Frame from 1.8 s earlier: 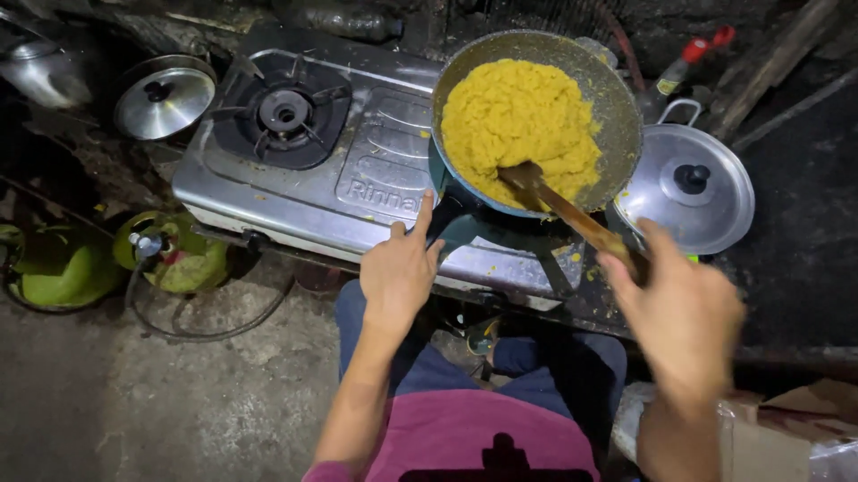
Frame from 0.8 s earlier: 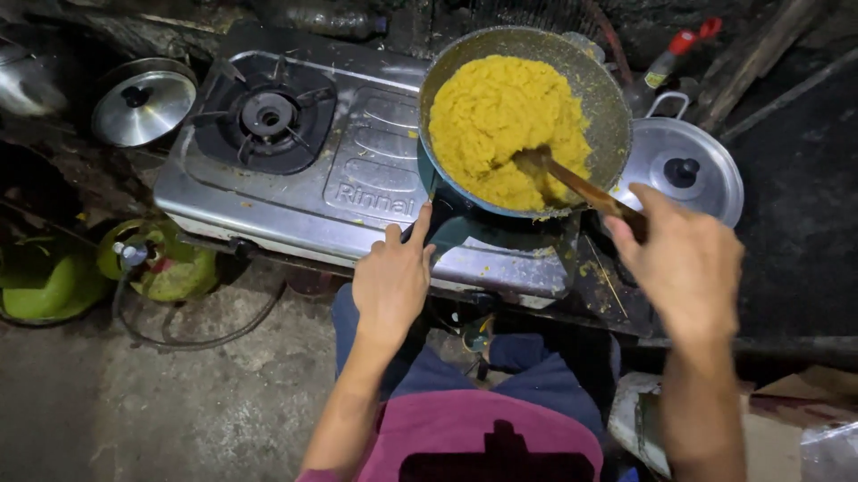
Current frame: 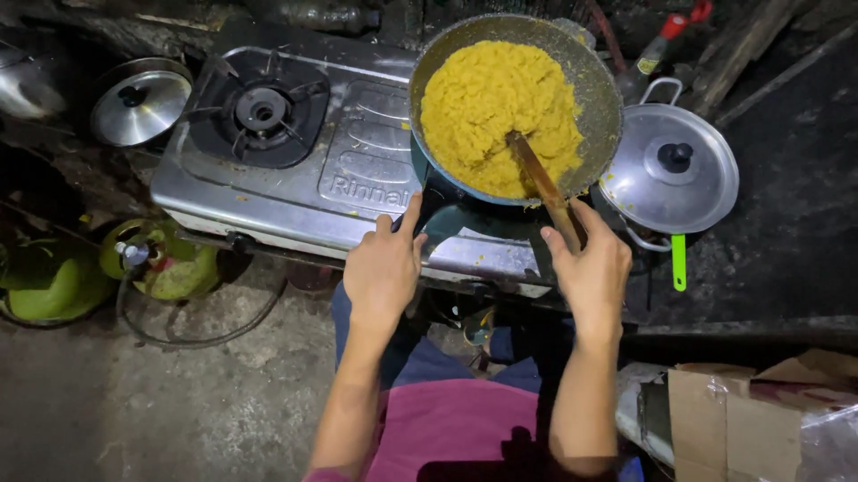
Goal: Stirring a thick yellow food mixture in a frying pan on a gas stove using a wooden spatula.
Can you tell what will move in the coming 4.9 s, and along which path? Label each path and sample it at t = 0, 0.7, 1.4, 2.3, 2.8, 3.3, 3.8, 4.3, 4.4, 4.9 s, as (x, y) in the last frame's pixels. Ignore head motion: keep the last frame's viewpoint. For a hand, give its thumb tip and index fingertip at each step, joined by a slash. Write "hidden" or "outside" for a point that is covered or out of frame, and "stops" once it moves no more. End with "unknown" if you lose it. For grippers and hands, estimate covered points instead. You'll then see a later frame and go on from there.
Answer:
wooden spatula: (547, 190) (544, 196) (599, 228) (584, 242) (584, 251) (585, 249) (595, 255) (607, 265) (601, 261) (600, 262)
right hand: (548, 228)/(575, 200) (551, 249)/(582, 223) (650, 282)/(706, 273) (634, 274)/(671, 256) (614, 294)/(645, 273) (615, 291)/(641, 271) (629, 302)/(647, 287) (642, 319)/(660, 302) (630, 314)/(651, 300) (623, 316)/(644, 302)

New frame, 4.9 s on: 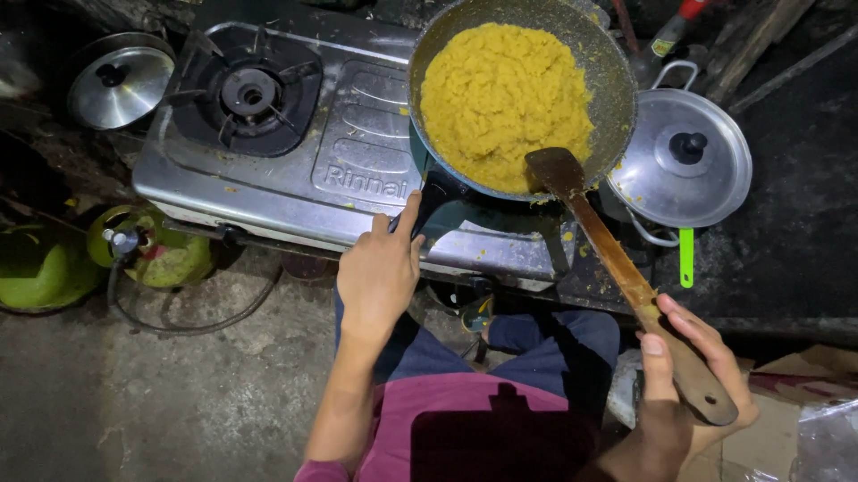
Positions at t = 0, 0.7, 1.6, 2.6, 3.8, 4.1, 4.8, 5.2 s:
wooden spatula: (622, 270) (620, 269) (619, 270) (621, 271) (676, 285) (686, 270) (683, 215) (681, 209)
right hand: (647, 330)/(669, 315) (649, 333)/(668, 313) (652, 337)/(669, 317) (649, 335)/(667, 318) (750, 354)/(787, 318) (796, 337)/(801, 296) (812, 207)/(757, 210) (806, 193)/(737, 203)

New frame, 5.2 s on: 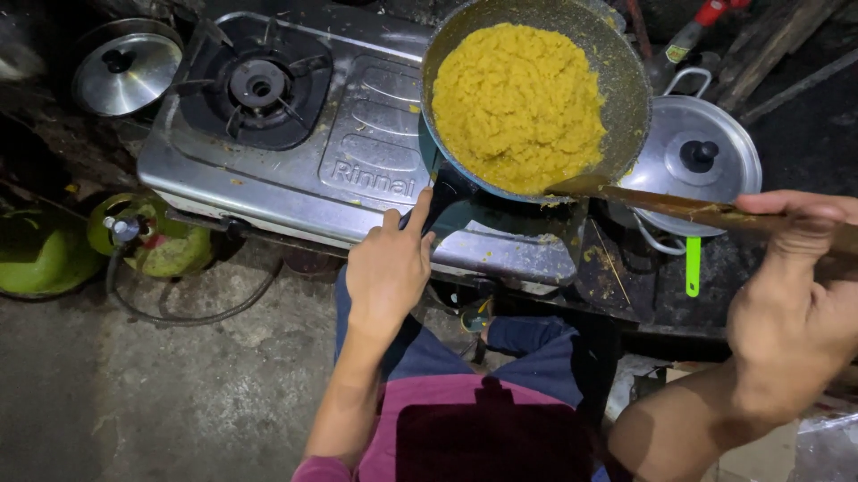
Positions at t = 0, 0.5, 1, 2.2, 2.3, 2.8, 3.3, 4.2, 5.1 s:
wooden spatula: (697, 213) (704, 227) (705, 228) (653, 241) (635, 237) (593, 174) (654, 158) (631, 182) (641, 224)
right hand: (830, 200)/(755, 209) (836, 232)/(769, 233) (800, 233)/(758, 236) (717, 250)/(727, 255) (689, 271)/(701, 273) (611, 207)/(629, 191) (708, 179)/(770, 163) (671, 234)/(714, 213) (685, 300)/(682, 280)

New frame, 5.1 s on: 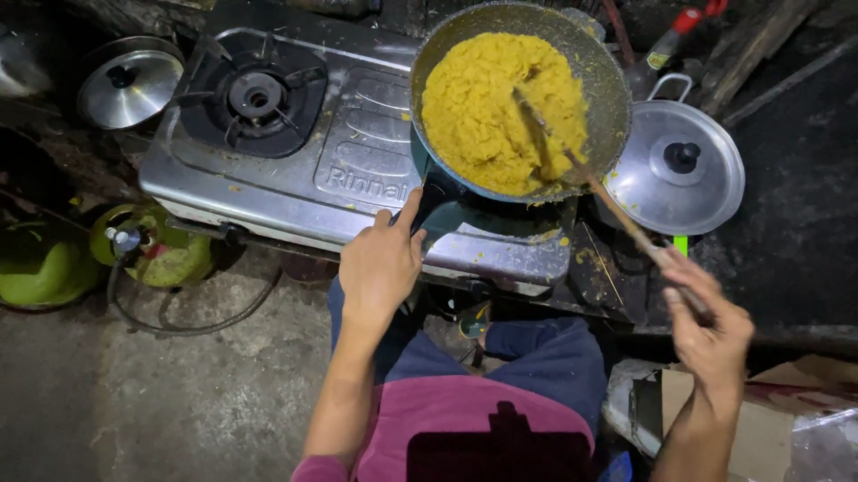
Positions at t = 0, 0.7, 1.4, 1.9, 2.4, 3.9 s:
wooden spatula: (622, 221) (653, 246) (571, 197) (558, 174) (532, 146) (524, 174)
right hand: (666, 293)/(662, 274) (760, 298)/(781, 296) (614, 216)/(634, 198) (625, 172)/(628, 160) (566, 132)/(574, 119) (525, 230)/(563, 193)

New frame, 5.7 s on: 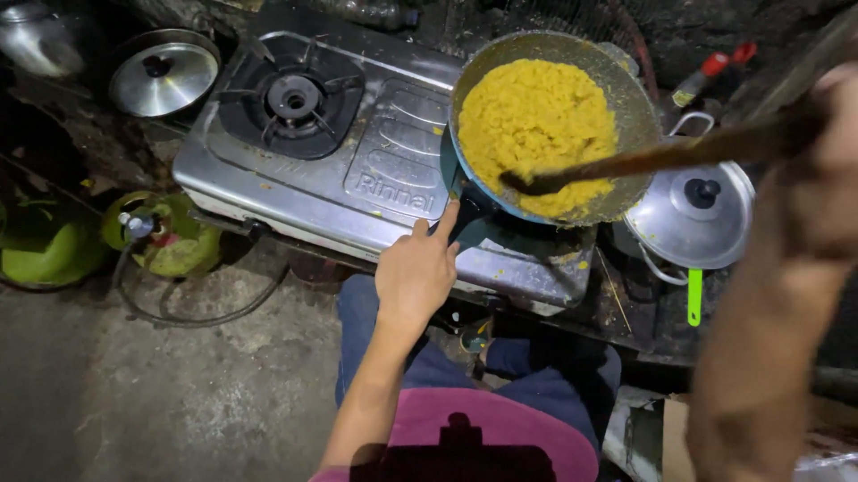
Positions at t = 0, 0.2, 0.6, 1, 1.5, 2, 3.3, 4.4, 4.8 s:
wooden spatula: hidden (586, 190) (512, 154) (618, 124) (603, 213) (630, 111) (643, 188) (679, 185) (590, 176)

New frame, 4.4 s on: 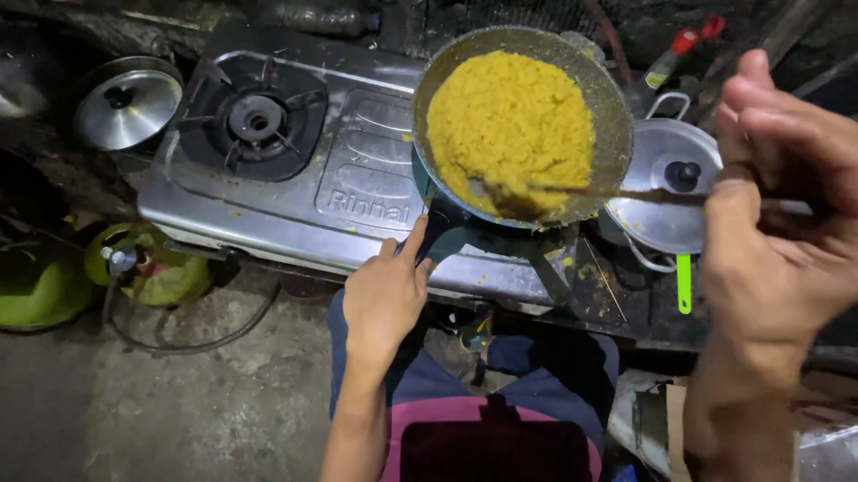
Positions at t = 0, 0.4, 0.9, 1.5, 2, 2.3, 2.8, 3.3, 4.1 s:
wooden spatula: (630, 195) (549, 183) (637, 230) (622, 191) (577, 203) (596, 184) (631, 143) (635, 160) (682, 191)
right hand: (724, 143)/(740, 122) (554, 220)/(545, 211) (760, 222)/(789, 189) (716, 165)/(784, 150) (598, 227)/(606, 231) (623, 202)/(635, 185) (716, 126)/(799, 87) (786, 74)/(746, 77) (810, 176)/(778, 181)

